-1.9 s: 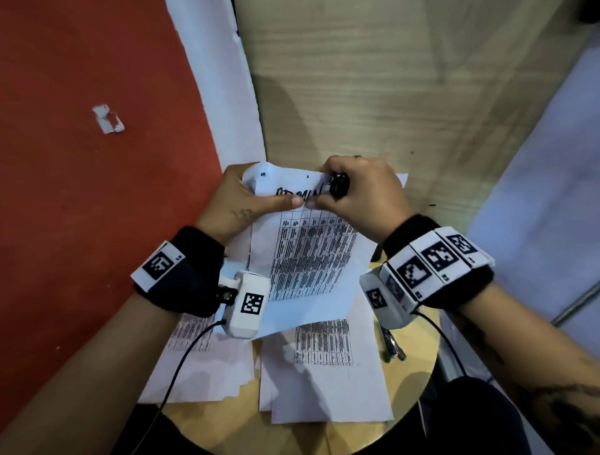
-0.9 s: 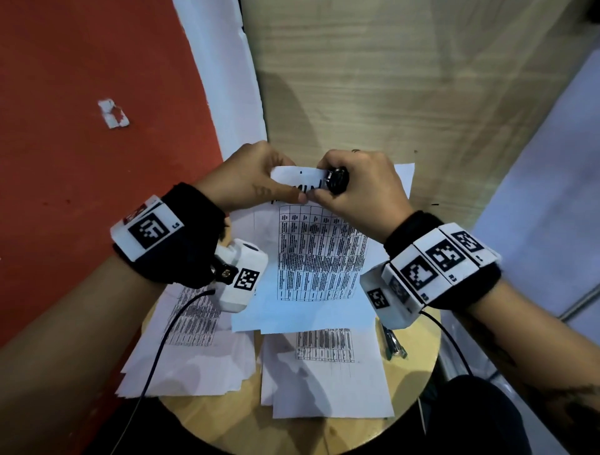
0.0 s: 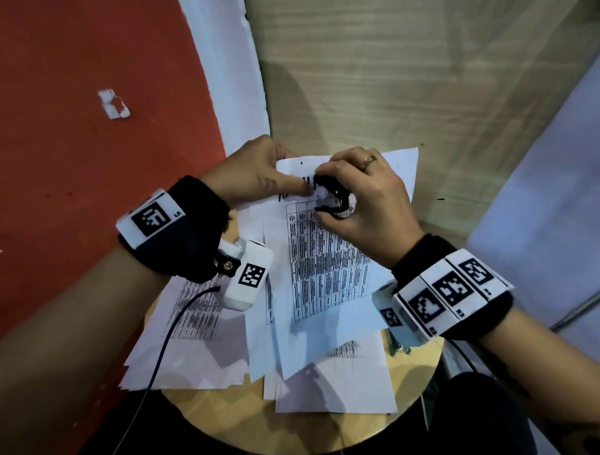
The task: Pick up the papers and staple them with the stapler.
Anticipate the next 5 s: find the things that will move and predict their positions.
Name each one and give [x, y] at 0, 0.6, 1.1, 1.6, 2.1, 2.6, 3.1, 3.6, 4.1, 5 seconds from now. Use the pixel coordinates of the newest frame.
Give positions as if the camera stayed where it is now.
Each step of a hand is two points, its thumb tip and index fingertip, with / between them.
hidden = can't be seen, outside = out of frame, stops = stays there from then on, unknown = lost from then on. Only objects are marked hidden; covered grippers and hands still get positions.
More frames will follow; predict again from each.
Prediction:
small black stapler: [332, 194] [326, 194] [326, 193] [327, 193] [343, 181] [347, 177] [344, 180] [344, 183] [362, 174] [344, 179]
printed ADMIN paper set: [328, 258] [328, 260] [325, 260] [323, 260] [334, 251] [337, 250] [336, 249] [330, 253] [339, 249] [327, 252]
left hand: [315, 192]/[300, 192] [322, 195]/[303, 191] [312, 193]/[304, 193] [310, 196]/[309, 187] [310, 185]/[316, 187] [320, 184]/[319, 180] [314, 182]/[320, 177] [318, 184]/[326, 175] [316, 178]/[317, 175] [312, 178]/[319, 178]
right hand: [319, 211]/[318, 174] [316, 204]/[313, 176] [312, 203]/[315, 180] [312, 197]/[316, 180] [314, 193]/[323, 164] [318, 189]/[327, 159] [315, 191]/[324, 163] [319, 201]/[329, 165] [364, 152]/[348, 151] [313, 177]/[314, 175]

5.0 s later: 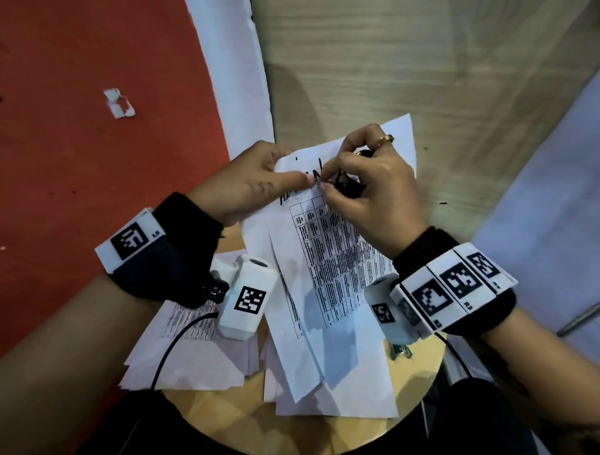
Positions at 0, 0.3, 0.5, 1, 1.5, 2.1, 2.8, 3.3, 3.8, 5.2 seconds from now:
small black stapler: [351, 182] [346, 186] [347, 184] [368, 169] [366, 172] [364, 179] [354, 198] [344, 188] [337, 176] [329, 195]
printed ADMIN paper set: [332, 255] [333, 258] [334, 255] [331, 249] [340, 254] [362, 274] [303, 244] [286, 248] [299, 249] [296, 259]
left hand: [318, 181]/[325, 181] [323, 188]/[331, 186] [324, 189]/[324, 187] [346, 178]/[339, 166] [348, 182]/[326, 187] [343, 191]/[338, 188] [305, 177]/[302, 178] [308, 190]/[288, 186] [315, 206]/[298, 182] [305, 192]/[293, 192]
right hand: [320, 180]/[321, 178] [319, 188]/[320, 186] [319, 186]/[321, 184] [331, 172]/[334, 175] [331, 177]/[336, 178] [336, 182]/[340, 181] [336, 201]/[348, 213] [326, 188]/[323, 141] [320, 177]/[328, 178] [306, 198]/[323, 169]

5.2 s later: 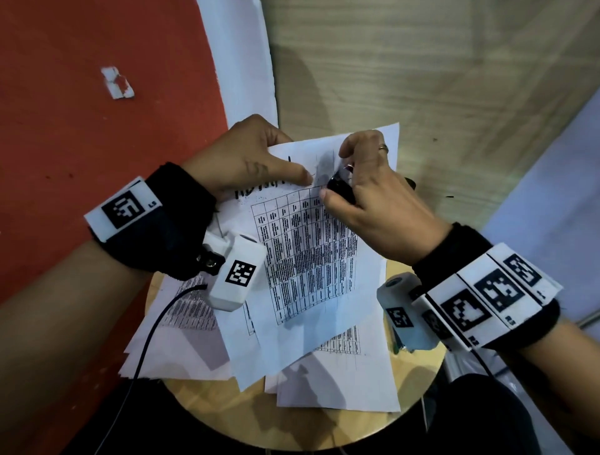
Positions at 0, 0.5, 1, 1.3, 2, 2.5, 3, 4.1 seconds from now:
small black stapler: [342, 185] [332, 194] [342, 175] [340, 180] [344, 182] [344, 176] [359, 169] [350, 193]
printed ADMIN paper set: [305, 251] [295, 264] [291, 258] [297, 262] [309, 259] [306, 254] [324, 247] [278, 210]
left hand: [317, 180]/[303, 180] [343, 189]/[299, 193] [319, 176]/[307, 178] [327, 161]/[290, 181] [327, 163]/[310, 171] [322, 164]/[315, 173] [324, 172]/[336, 166] [283, 162]/[276, 152]
right hand: [317, 187]/[337, 156] [317, 203]/[321, 154] [316, 196]/[323, 150] [321, 196]/[318, 156] [329, 191]/[326, 160] [324, 181]/[328, 159] [320, 181]/[334, 151] [335, 220]/[328, 189]

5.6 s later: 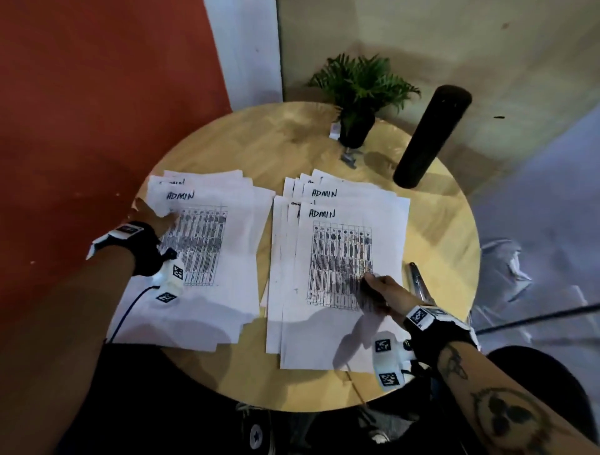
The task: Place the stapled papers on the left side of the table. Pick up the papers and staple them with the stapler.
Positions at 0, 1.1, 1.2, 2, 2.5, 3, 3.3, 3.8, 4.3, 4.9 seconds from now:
small black stapler: [371, 289] [372, 287] [384, 279] [544, 103] outside hidden hidden hidden hidden hidden
printed ADMIN paper set: [339, 277] [344, 276] [346, 266] [400, 164] [470, 154] hidden hidden hidden hidden hidden
left hand: [180, 215]/[141, 200] [318, 248]/[309, 242] [317, 241]/[310, 236] [313, 75]/[236, 13] outside unknown
right hand: [353, 272]/[361, 290] [364, 271]/[368, 287] [375, 266]/[376, 275] outside/[522, 78] outside unknown

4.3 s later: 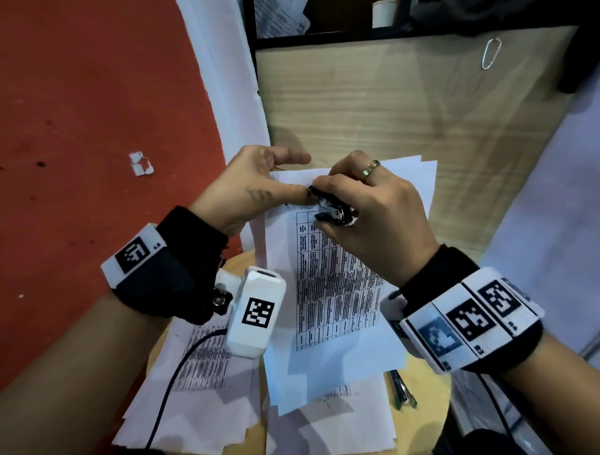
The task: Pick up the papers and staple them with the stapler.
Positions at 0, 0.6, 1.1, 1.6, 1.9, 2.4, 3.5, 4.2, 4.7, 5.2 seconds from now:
small black stapler: [334, 207] [327, 206] [338, 200] [338, 200] [350, 203] [333, 215] [310, 209] [307, 206] [308, 206] [318, 200]
printed ADMIN paper set: [336, 280] [316, 273] [319, 283] [313, 276] [297, 279] [287, 279] [300, 272] [293, 280] [290, 279] [288, 288]
left hand: [323, 198]/[316, 156] [312, 204]/[310, 167] [312, 206]/[313, 174] [310, 202]/[294, 168] [294, 202]/[284, 169] [293, 227]/[291, 186] [296, 205]/[290, 174] [304, 209]/[290, 181] [295, 206]/[290, 185] [292, 204]/[301, 185]
right hand: [318, 222]/[314, 187] [313, 212]/[314, 195] [304, 212]/[319, 183] [305, 211]/[319, 185] [318, 212]/[333, 193] [314, 244]/[312, 206] [298, 220]/[296, 191] [297, 218]/[295, 193] [296, 214]/[298, 195] [285, 213]/[298, 184]

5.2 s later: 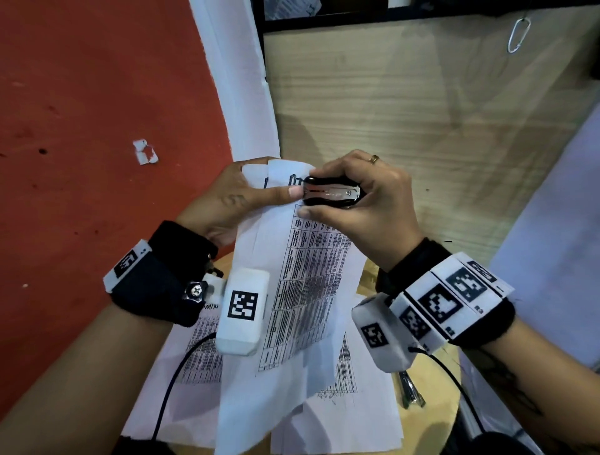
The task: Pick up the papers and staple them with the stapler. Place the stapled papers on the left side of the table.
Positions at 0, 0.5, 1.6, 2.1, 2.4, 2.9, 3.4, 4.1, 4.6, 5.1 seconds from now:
small black stapler: [332, 192] [338, 192] [323, 249] [353, 379] [356, 384] [353, 383] [353, 382] [372, 348] [377, 244] [397, 235]
printed ADMIN paper set: [298, 289] [307, 286] [265, 262] [211, 359] [214, 357] [208, 358] stops
printed ADMIN paper set: [343, 389] [343, 389] [343, 389] [343, 389] [343, 389] [343, 389] [338, 302] [345, 272] [333, 258] [334, 258]
left hand: [304, 196]/[312, 176] [310, 188]/[298, 167] [243, 270]/[233, 266] [190, 354]/[172, 341] [204, 332]/[190, 313] [298, 337]/[280, 340] [300, 343]/[288, 340] [304, 317]/[298, 306] [301, 260]/[296, 249] [287, 208]/[282, 190]
right hand: [295, 207]/[310, 174] [306, 199]/[326, 180] [316, 250]/[321, 242] [344, 369]/[359, 380] [346, 373]/[362, 385] [347, 371]/[362, 386] [348, 370]/[363, 382] [365, 341]/[369, 345] [390, 251]/[376, 235] [418, 247]/[394, 225]

